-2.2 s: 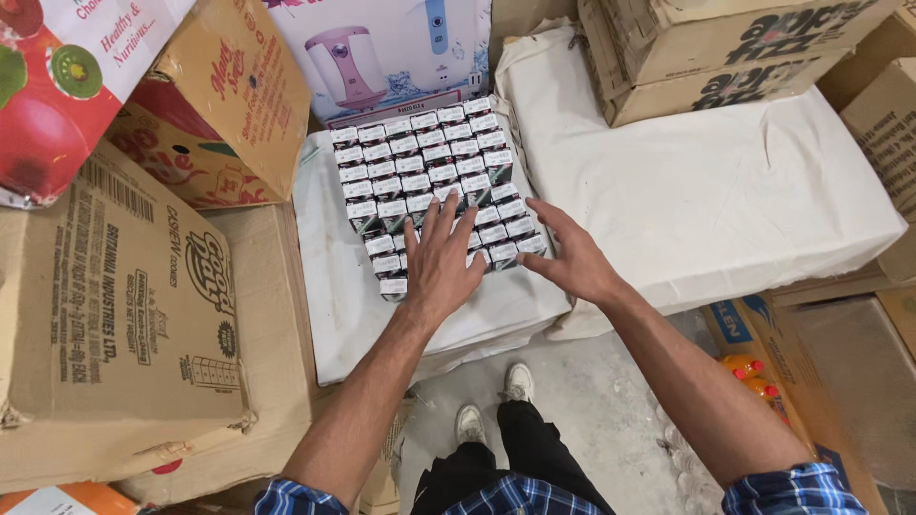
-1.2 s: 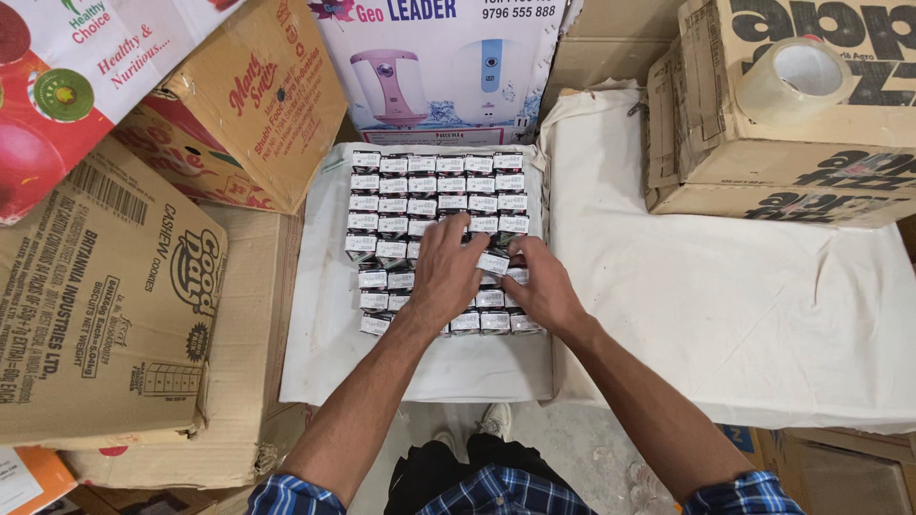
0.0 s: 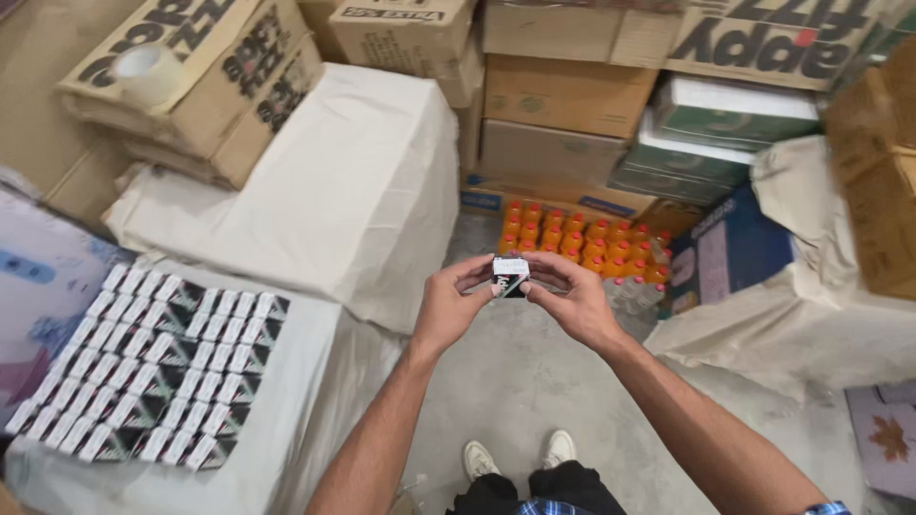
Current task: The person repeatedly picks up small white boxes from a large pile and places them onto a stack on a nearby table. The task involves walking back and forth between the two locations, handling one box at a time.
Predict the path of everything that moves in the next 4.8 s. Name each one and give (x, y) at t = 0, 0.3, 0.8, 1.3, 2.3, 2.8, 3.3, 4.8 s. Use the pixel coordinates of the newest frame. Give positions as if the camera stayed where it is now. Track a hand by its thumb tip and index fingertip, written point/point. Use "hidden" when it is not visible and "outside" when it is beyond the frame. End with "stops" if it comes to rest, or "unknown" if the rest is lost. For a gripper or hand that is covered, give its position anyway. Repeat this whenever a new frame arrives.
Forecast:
small black carton with white top: (510, 275) (716, 312) outside outside outside outside outside outside
left hand: (498, 291)/(492, 255) (686, 323)/(693, 282) outside outside outside outside outside outside
right hand: (524, 288)/(525, 253) (716, 331)/(730, 293) outside outside outside outside outside outside

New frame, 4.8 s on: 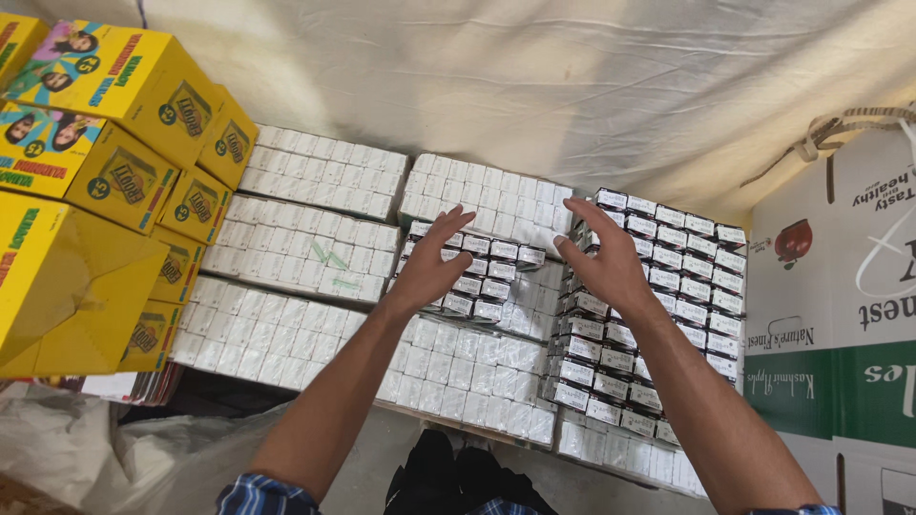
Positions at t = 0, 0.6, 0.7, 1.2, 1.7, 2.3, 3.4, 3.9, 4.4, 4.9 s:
left hand: (466, 259)/(475, 214) (328, 325)/(301, 258) (287, 352)/(265, 288) outside outside outside unknown
right hand: (561, 238)/(565, 199) (438, 272)/(426, 218) (397, 288)/(380, 232) outside/(46, 485) outside outside unknown

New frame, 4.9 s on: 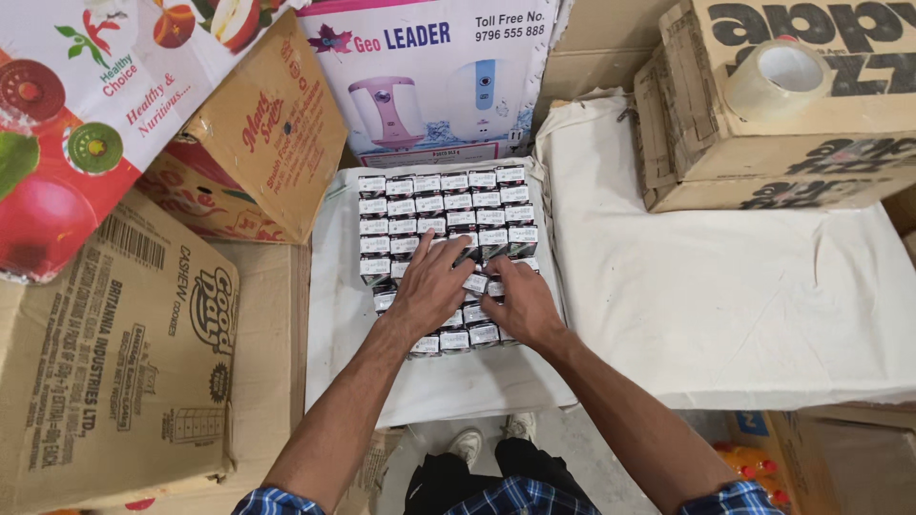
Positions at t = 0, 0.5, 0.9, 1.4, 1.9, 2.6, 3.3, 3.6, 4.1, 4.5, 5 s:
small black carton with white top: (475, 283) (580, 356) outside outside hidden hidden hidden hidden hidden hidden hidden
left hand: (461, 286)/(469, 269) (563, 364)/(581, 335) outside outside unknown
right hand: (481, 298)/(487, 271) (582, 381)/(603, 353) outside outside unknown

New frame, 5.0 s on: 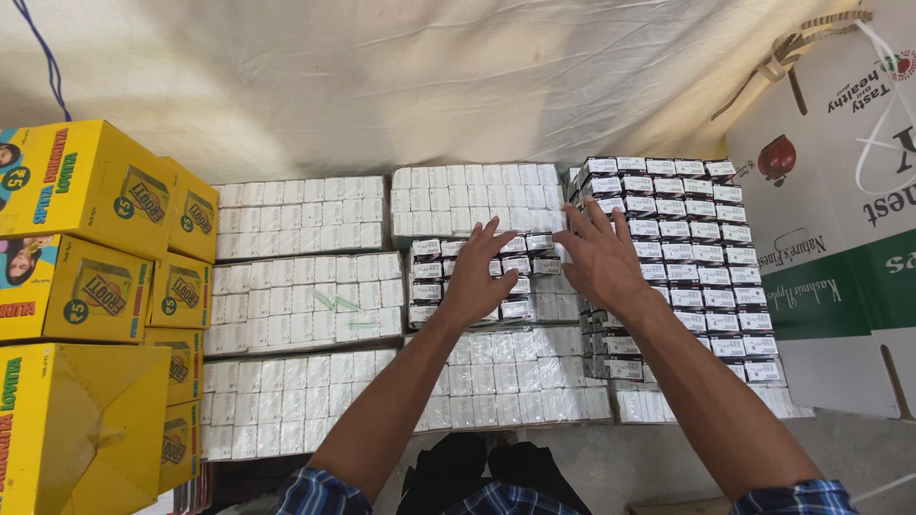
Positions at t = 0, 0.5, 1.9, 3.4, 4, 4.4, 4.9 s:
left hand: (513, 272)/(516, 231) (437, 286)/(428, 216) outside unknown
right hand: (566, 268)/(556, 242) (539, 235)/(516, 202) outside unknown

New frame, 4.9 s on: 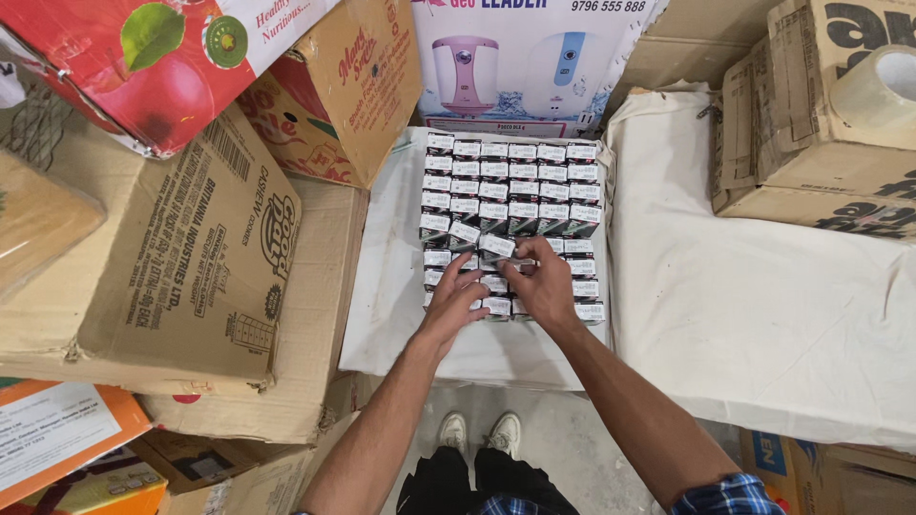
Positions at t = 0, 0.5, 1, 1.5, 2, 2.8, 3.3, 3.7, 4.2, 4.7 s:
small black carton with white top: (497, 248) (560, 307) outside outside outside hidden hidden hidden hidden hidden
left hand: (484, 289)/(468, 254) (531, 326)/(537, 296) outside/(626, 494) outside outside unknown
right hand: (502, 266)/(518, 256) (563, 331)/(583, 293) outside outside outside unknown

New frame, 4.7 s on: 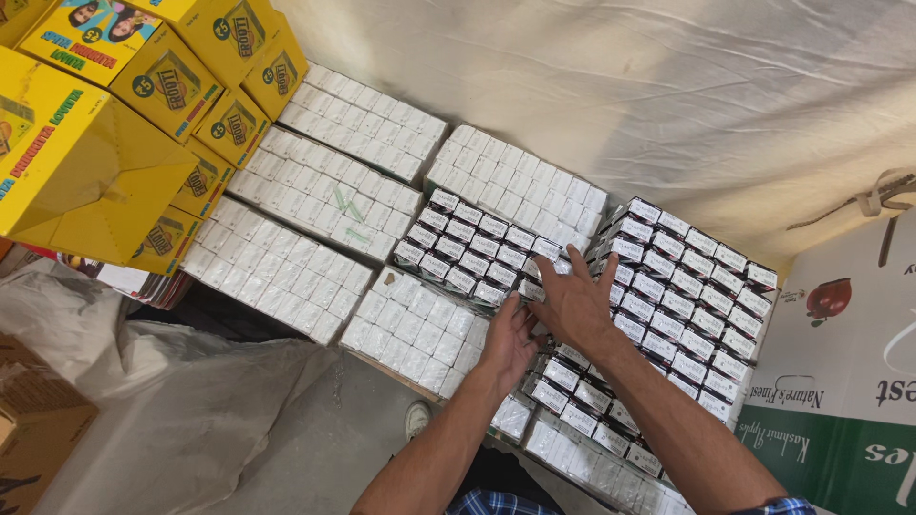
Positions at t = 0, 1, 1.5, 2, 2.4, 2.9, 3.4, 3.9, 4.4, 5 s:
small black carton with white top: (530, 290) (487, 354) (447, 415) hidden hidden hidden hidden hidden hidden hidden
left hand: (516, 291)/(521, 294) (424, 301)/(408, 246) outside/(48, 440) outside outside outside outside outside outside outside
right hand: (530, 307)/(539, 263) (484, 283)/(485, 230) (218, 413)/(191, 333) outside outside outside outside outside outside outside

